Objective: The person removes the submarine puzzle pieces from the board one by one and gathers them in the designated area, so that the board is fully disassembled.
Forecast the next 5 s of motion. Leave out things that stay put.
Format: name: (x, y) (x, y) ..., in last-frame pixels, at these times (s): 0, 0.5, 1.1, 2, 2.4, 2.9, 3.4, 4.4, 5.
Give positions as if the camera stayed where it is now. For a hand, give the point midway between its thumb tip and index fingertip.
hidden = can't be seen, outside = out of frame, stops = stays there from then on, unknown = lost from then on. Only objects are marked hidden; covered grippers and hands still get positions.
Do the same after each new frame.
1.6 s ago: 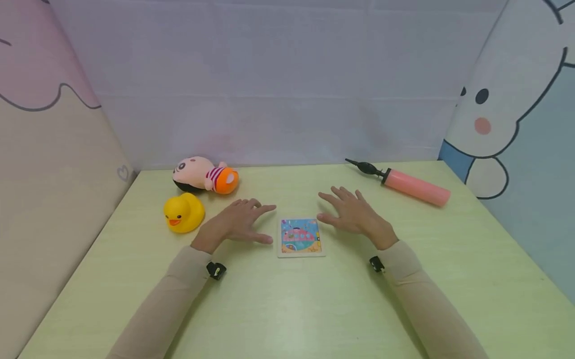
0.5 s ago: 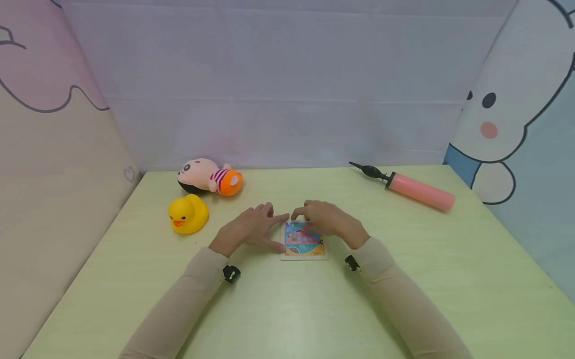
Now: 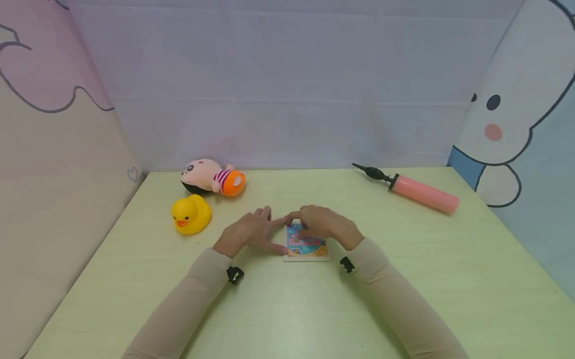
blue corner puzzle piece: (293, 229) (293, 229) (294, 229) (292, 227) (292, 227) (303, 224) (317, 223) (339, 224) (339, 227)
right hand: (289, 233) (291, 233) (291, 232) (289, 231) (289, 224) (303, 220) (321, 221) (342, 220) (341, 220)

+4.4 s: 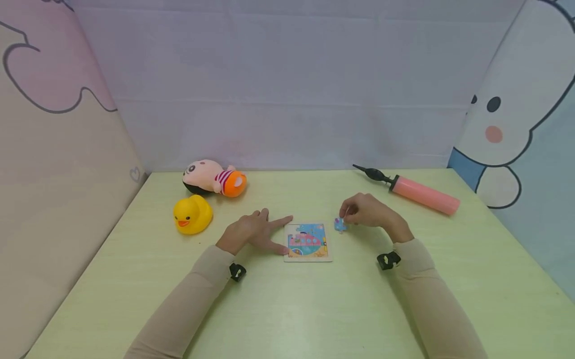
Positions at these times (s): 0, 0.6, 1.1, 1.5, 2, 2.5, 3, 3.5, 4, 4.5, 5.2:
right hand: (343, 220) (342, 221) (332, 220) (317, 226) (302, 234) (301, 235) (302, 233) (301, 233) (305, 223) (314, 219) (306, 225)

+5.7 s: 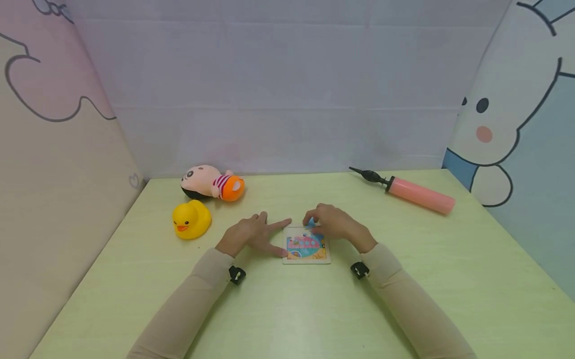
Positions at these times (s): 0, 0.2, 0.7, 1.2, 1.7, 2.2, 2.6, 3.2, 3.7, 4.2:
blue edge puzzle piece with dark mark: (311, 223) (310, 222) (311, 223) (311, 221) (307, 222) (330, 218) (344, 224) (356, 227) stops
right hand: (307, 230) (308, 232) (305, 228) (306, 223) (306, 223) (329, 220) (344, 224) (356, 228) (354, 227) (330, 231)

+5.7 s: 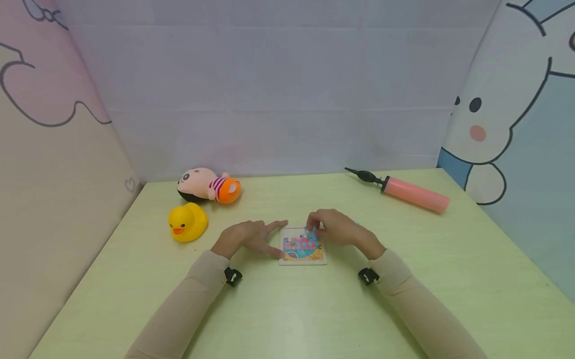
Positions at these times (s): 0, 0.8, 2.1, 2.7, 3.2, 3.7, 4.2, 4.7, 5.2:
light blue corner puzzle piece: (314, 232) (349, 219) (374, 229) stops
right hand: (311, 232) (350, 216) (375, 226) (358, 218) (329, 224) (302, 239) (293, 248) (292, 247) (292, 243)

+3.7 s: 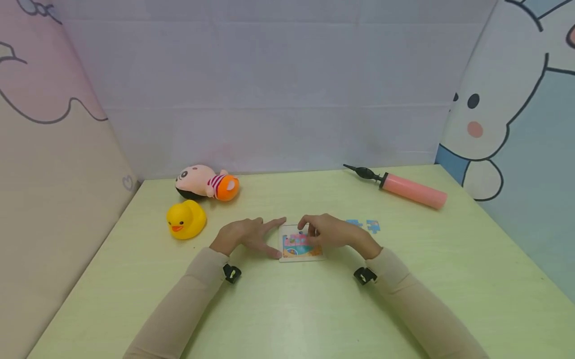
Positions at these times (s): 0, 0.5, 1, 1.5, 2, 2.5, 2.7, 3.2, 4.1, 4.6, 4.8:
pink and blue edge puzzle piece: (288, 240) (288, 240) (289, 240) (289, 241) (294, 235) (292, 239) (291, 240) (301, 233) (336, 240) stops
right hand: (301, 236) (292, 245) (291, 244) (291, 240) (301, 233) (297, 238) (295, 238) (305, 229) (339, 235) (335, 234) (327, 234)

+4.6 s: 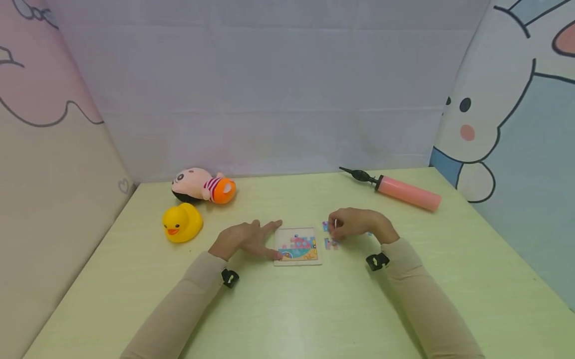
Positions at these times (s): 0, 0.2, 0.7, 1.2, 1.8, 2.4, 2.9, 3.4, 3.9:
pink submarine-body puzzle piece: (297, 243) (297, 243) (297, 243) (297, 243) (298, 243) (300, 242) (303, 238) (327, 235) (348, 241)
right hand: (331, 235) (323, 236) (303, 239) (299, 246) (299, 244) (299, 239) (299, 234) (326, 229) (346, 235)

